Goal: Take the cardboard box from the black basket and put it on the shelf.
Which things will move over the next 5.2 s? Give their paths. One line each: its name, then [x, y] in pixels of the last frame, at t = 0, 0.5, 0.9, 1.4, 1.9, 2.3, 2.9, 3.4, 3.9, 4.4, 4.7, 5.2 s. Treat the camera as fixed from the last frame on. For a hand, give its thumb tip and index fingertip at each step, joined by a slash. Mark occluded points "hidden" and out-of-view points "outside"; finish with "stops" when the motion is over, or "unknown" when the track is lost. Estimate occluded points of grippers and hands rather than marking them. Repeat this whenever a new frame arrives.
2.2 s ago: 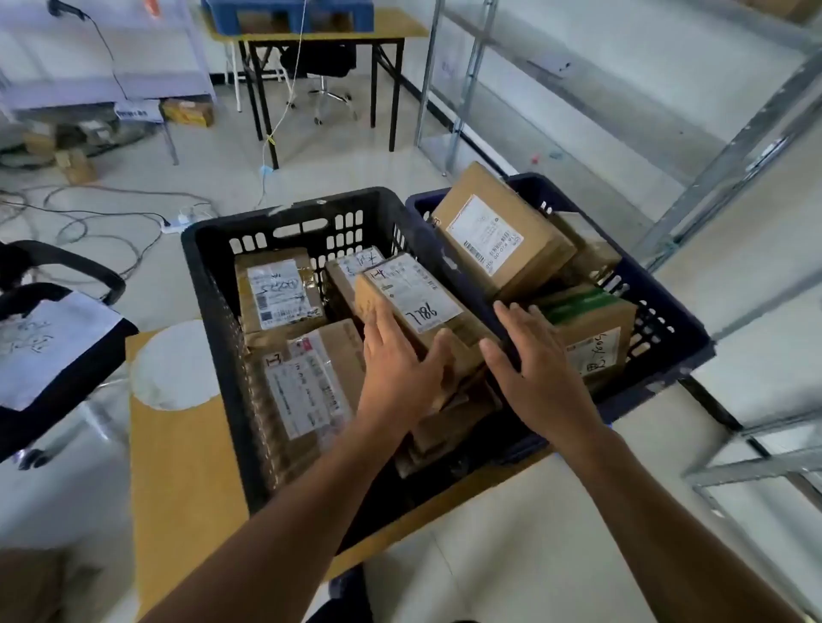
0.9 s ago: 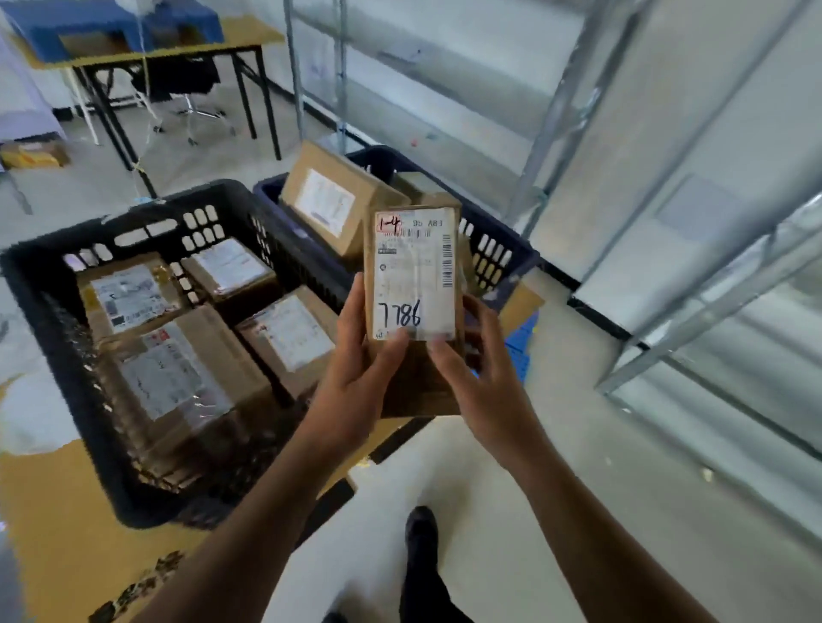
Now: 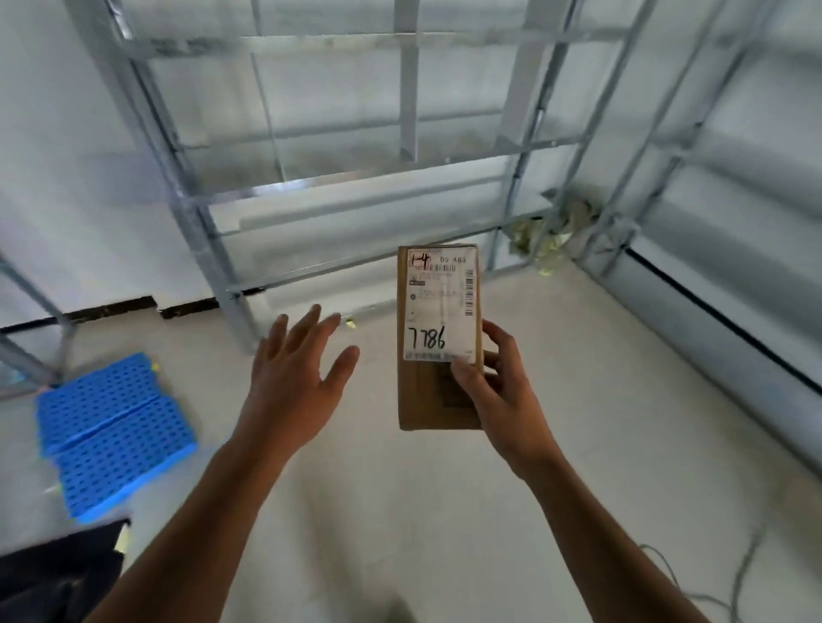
narrow cardboard box marked 7786: [439, 337] [597, 283] [640, 210] [672, 188] [666, 145] [632, 126] [610, 84] [593, 5] [558, 0] [546, 3] [539, 4] [539, 4]
left hand: [352, 349]/[336, 311] [550, 265]/[532, 243] [593, 191]/[581, 177] [647, 168]/[629, 162] [642, 133]/[626, 125] [616, 112]/[601, 108] [625, 52]/[607, 52] outside [586, 2]/outside [569, 8]/outside [595, 9]/outside [590, 93]/[568, 97]
right hand: [457, 360]/[474, 321] [627, 281]/[639, 265] [662, 197]/[672, 192] [699, 170]/[702, 173] [697, 125]/[693, 126] [654, 105]/[654, 104] [643, 61]/[637, 60] outside [588, 1]/outside [573, 8]/outside [591, 19]/[583, 11] [585, 102]/[567, 92]

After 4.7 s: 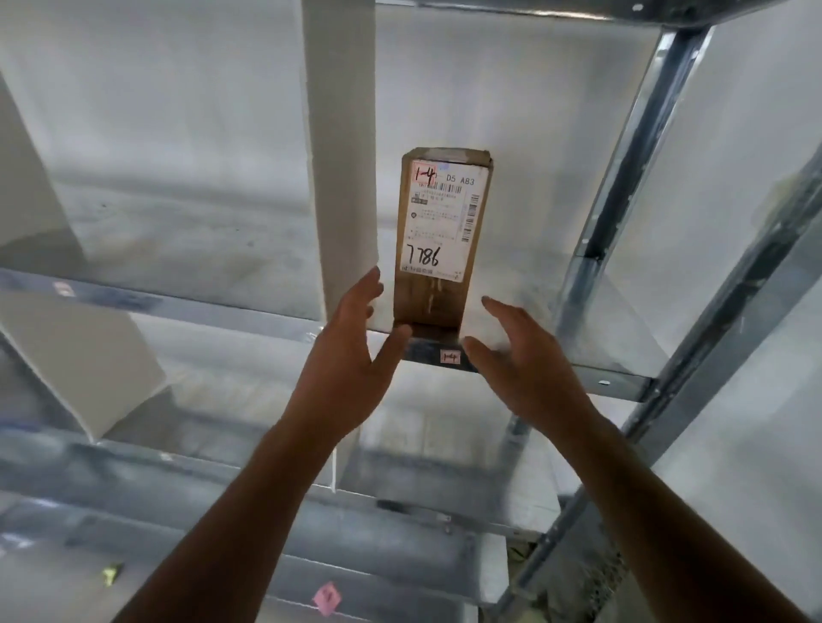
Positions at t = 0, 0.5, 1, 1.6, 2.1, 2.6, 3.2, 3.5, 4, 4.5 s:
left hand: [411, 327]/[377, 274] outside unknown
right hand: [459, 333]/[482, 296] outside/[159, 573] unknown

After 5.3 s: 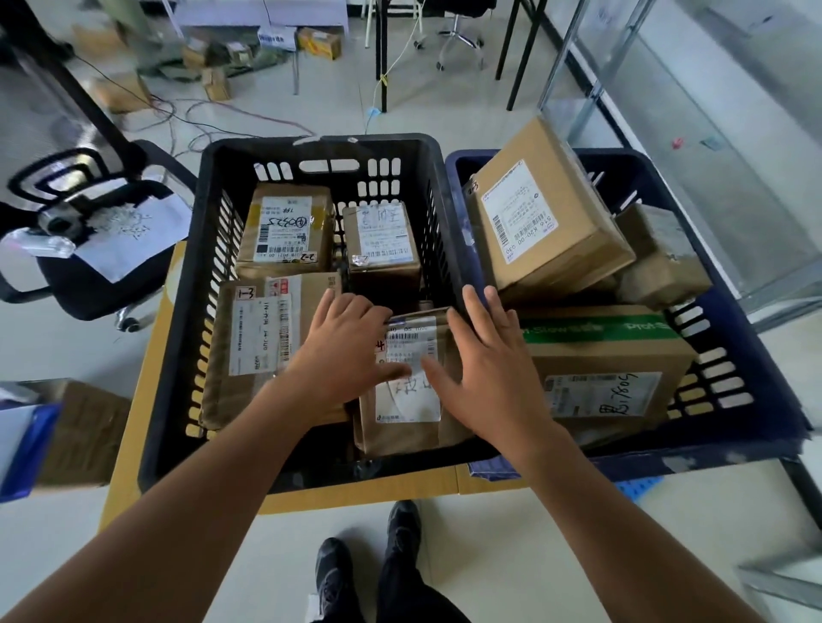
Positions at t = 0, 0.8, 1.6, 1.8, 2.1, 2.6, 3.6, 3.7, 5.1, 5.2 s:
cardboard box with blue-topped white label: [411, 382] [404, 361] [603, 574] outside hidden hidden hidden hidden hidden hidden
left hand: [415, 365]/[390, 302] [389, 357]/[370, 278] [505, 510]/[529, 348] outside unknown
right hand: [424, 350]/[451, 300] [421, 350]/[458, 282] outside outside unknown

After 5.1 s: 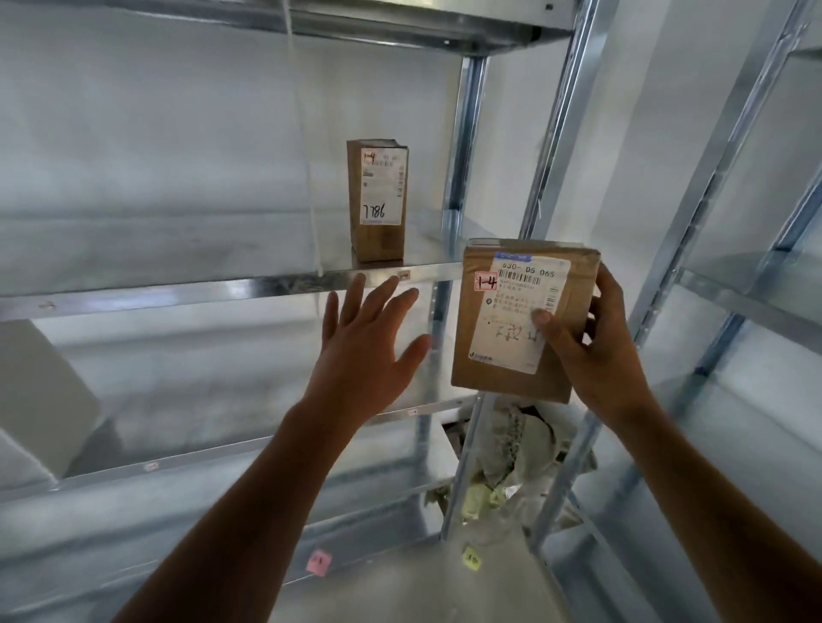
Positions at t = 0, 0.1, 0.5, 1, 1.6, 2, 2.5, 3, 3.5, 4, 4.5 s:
cardboard box with blue-topped white label: [523, 320] [516, 296] [491, 233] [446, 210] [440, 211] [434, 213] [415, 219] [415, 219] hidden hidden hidden
left hand: [426, 334]/[411, 287] [434, 312]/[415, 273] [452, 260]/[421, 219] [416, 198]/[383, 158] [413, 169]/[397, 133] [409, 171]/[399, 140] [412, 175]/[392, 132] [318, 439]/[257, 415] unknown
right hand: [539, 314]/[583, 260] [535, 290]/[571, 241] [521, 222]/[544, 180] [464, 200]/[488, 155] [448, 180]/[454, 147] [440, 188]/[441, 164] [456, 191]/[453, 157] [352, 399]/[323, 366] outside unknown

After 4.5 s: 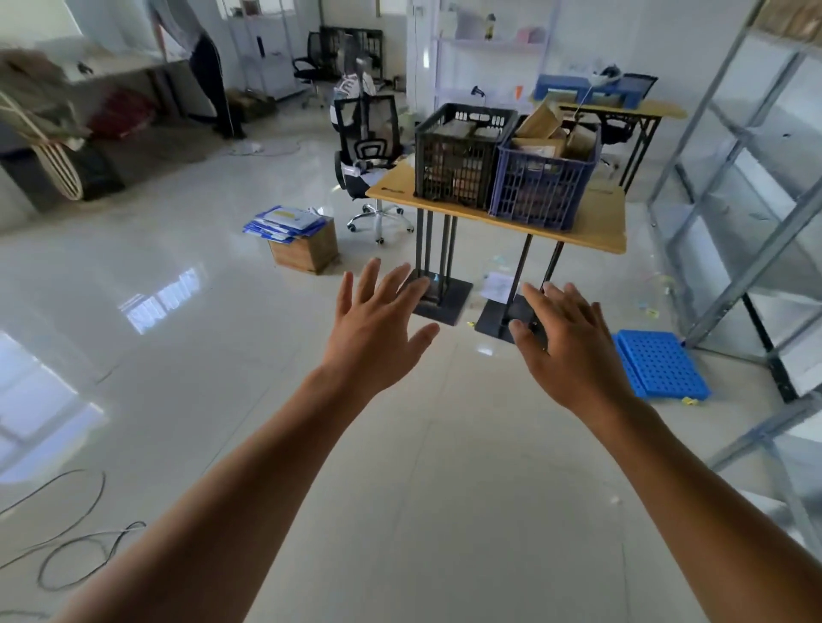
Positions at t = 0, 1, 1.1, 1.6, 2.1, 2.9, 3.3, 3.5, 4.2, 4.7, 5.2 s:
cardboard box with white and red tape: hidden [447, 133] [447, 133] [447, 133] [447, 133] [453, 139] [453, 121] [457, 100] [470, 77] [457, 159] [459, 254]
left hand: [436, 323]/[423, 274] [404, 139]/[400, 122] [405, 135]/[401, 120] [432, 104]/[427, 97] [447, 119]/[444, 112] [452, 133]/[453, 129] [448, 125]/[443, 113] [449, 107]/[445, 96] [458, 80]/[475, 66] [459, 145]/[496, 139] [506, 240]/[556, 244]
right hand: [520, 316]/[527, 284] [452, 143]/[465, 138] [454, 139]/[465, 136] [464, 112]/[471, 106] [465, 115]/[476, 111] [463, 139]/[472, 144] [459, 117]/[469, 117] [462, 97]/[478, 99] [478, 96]/[499, 85] [448, 183]/[470, 188] [425, 262]/[438, 282]

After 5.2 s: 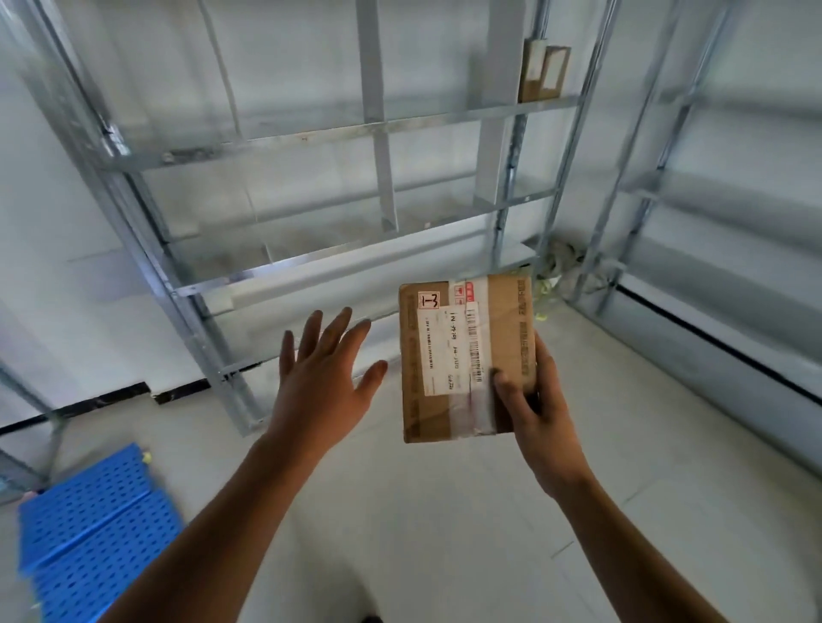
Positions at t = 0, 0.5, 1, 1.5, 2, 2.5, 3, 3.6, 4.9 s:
cardboard box with white and red tape: [467, 356] [475, 233] [502, 151] [483, 84] [439, 64] [425, 72] [422, 80] [428, 78] hidden
left hand: [383, 363]/[366, 321] [414, 234]/[404, 213] [465, 166]/[455, 151] [474, 108]/[455, 78] [432, 90]/[415, 64] [419, 102]/[409, 72] [414, 107]/[403, 86] [434, 164]/[414, 160] [374, 513]/[348, 571]
right hand: [503, 380]/[526, 329] [495, 247]/[520, 218] [518, 163]/[536, 139] [496, 98]/[508, 76] [448, 73]/[455, 62] [428, 92]/[437, 65] [429, 98]/[432, 77] [444, 158]/[431, 153] [340, 469]/[290, 499]

